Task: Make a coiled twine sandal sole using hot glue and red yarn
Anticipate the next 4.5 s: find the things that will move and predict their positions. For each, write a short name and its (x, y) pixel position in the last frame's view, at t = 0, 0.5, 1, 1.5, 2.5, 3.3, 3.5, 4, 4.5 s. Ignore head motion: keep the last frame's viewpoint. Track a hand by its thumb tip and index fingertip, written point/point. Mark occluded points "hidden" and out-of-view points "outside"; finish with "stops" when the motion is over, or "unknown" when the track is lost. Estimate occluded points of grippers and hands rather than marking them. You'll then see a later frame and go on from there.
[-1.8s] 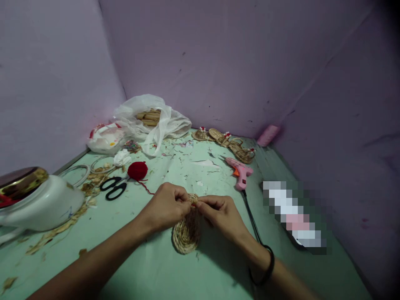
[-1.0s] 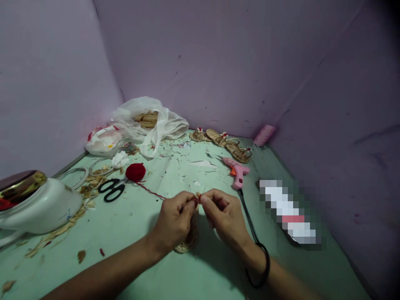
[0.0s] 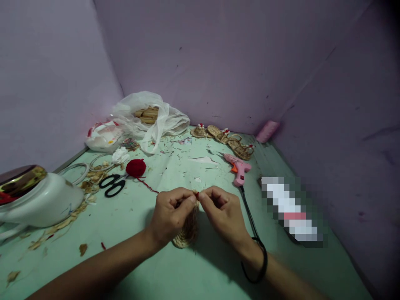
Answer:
braided twine strand: (195, 212) (193, 212) (199, 209) (194, 209) (191, 210) (192, 238) (192, 239) (176, 243) (190, 239)
left hand: (196, 199)/(197, 208) (197, 196)/(195, 206) (198, 205)/(201, 219) (195, 194)/(193, 201) (188, 197)/(190, 201) (190, 199)/(189, 202) (192, 199)/(189, 204) (190, 202)/(190, 207) (193, 197)/(187, 203)
right hand: (199, 193)/(200, 205) (199, 199)/(193, 205) (205, 194)/(203, 202) (199, 197)/(203, 208) (193, 207)/(189, 204) (197, 196)/(198, 201) (200, 194)/(198, 195) (194, 204)/(191, 206) (198, 202)/(198, 207)

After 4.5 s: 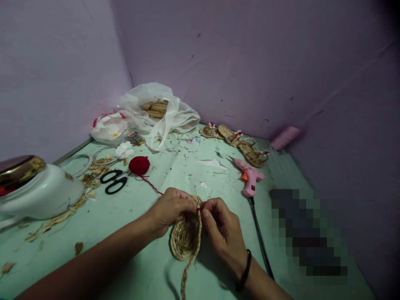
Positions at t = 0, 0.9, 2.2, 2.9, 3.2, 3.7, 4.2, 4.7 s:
braided twine strand: (192, 257) (178, 251) (166, 270) (165, 280) (159, 270) (153, 291) (153, 299) (151, 276)
red yarn strand: (157, 190) (158, 190) (159, 193) (159, 192) (158, 198) (158, 200) (156, 205) (145, 187)
left hand: (199, 207)/(192, 213) (197, 203)/(192, 206) (187, 212)/(188, 217) (181, 212)/(182, 213) (184, 211)/(180, 213) (177, 219)/(181, 220) (178, 227)/(182, 224) (171, 226)/(174, 228)
right hand: (204, 213)/(203, 219) (203, 207)/(199, 196) (196, 217)/(193, 221) (192, 215)/(192, 218) (191, 214)/(189, 217) (189, 218)/(192, 215) (189, 221)/(191, 223) (189, 220)/(185, 221)

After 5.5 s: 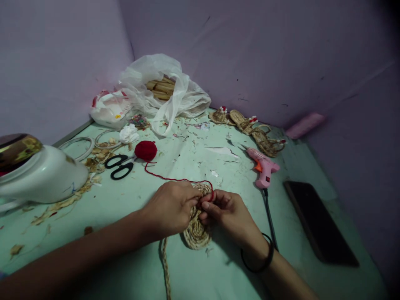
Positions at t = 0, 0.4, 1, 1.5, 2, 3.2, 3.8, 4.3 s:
braided twine strand: (164, 254) (164, 256) (166, 258) (166, 264) (167, 266) (166, 265) (171, 258) (167, 259)
left hand: (196, 200)/(201, 208) (194, 205)/(194, 208) (197, 202)/(197, 208) (199, 202)/(196, 208) (196, 205)/(196, 213) (195, 208)/(204, 200) (194, 201)/(197, 210) (198, 203)/(204, 209)
right hand: (198, 201)/(204, 206) (198, 207)/(208, 207) (199, 205)/(210, 205) (199, 207)/(210, 208) (206, 209)/(212, 210) (211, 213)/(211, 216) (210, 207)/(204, 213) (214, 209)/(208, 214)

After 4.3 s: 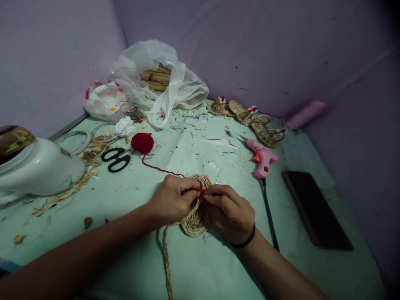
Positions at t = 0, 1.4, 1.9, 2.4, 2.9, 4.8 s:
braided twine strand: (165, 246) (165, 246) (168, 234) (169, 237) (167, 243) (163, 235)
red yarn strand: (175, 174) (176, 173) (174, 173) (172, 172) (173, 172) (188, 153)
left hand: (195, 193)/(200, 199) (194, 197)/(198, 197) (193, 189)/(201, 189) (197, 189)/(190, 196) (190, 192)/(187, 202) (192, 187)/(198, 193)
right hand: (210, 198)/(204, 203) (203, 192)/(202, 193) (207, 190)/(203, 188) (207, 191)/(203, 193) (208, 195)/(200, 195) (195, 188)/(199, 191)

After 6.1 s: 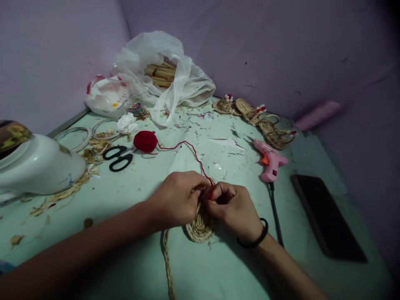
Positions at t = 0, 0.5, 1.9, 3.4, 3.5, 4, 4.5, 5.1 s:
braided twine strand: (166, 248) (168, 249) (170, 258) (174, 277) (173, 277) (173, 282) (172, 272) (168, 264)
red yarn strand: (195, 154) (194, 154) (192, 155) (195, 161) (194, 161) stops
left hand: (197, 195)/(207, 196) (201, 194)/(209, 194) (199, 199)/(205, 205) (203, 201)/(206, 207) (203, 200)/(206, 207) (203, 207)/(206, 217) (201, 202)/(205, 202) (202, 202)/(210, 206)
right hand: (204, 204)/(213, 203) (212, 201)/(215, 205) (209, 199)/(216, 201) (214, 205)/(220, 209) (213, 204)/(220, 208) (211, 205)/(221, 208) (215, 208)/(219, 213) (214, 210)/(209, 218)

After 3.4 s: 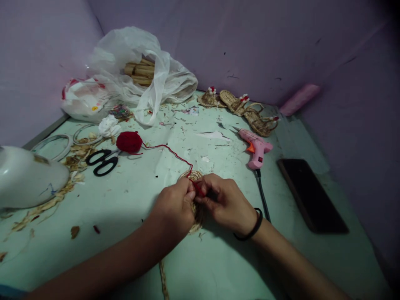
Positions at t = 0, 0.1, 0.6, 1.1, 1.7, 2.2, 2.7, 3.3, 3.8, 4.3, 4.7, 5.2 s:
braided twine strand: (162, 272) (162, 272) (163, 277) (161, 268) (159, 260) (161, 265) (161, 268) (161, 266) (161, 268) (162, 266) (177, 251) (173, 249)
left hand: (190, 195)/(193, 200) (190, 195)/(194, 200) (191, 202)/(194, 210) (189, 197)/(193, 196) (190, 196)/(199, 199) (189, 195)/(193, 199) (187, 193)/(188, 197) (187, 192)/(188, 197) (186, 197)/(188, 200) (186, 195)/(187, 198) (183, 182)/(180, 180) (184, 186)/(188, 188)
right hand: (201, 198)/(206, 201) (200, 197)/(206, 200) (198, 198)/(207, 199) (202, 200)/(206, 205) (200, 203)/(196, 211) (202, 196)/(200, 205) (204, 199)/(201, 206) (203, 199)/(208, 202) (205, 207)/(209, 215) (195, 203)/(199, 195) (204, 187)/(207, 182) (202, 193)/(203, 186)

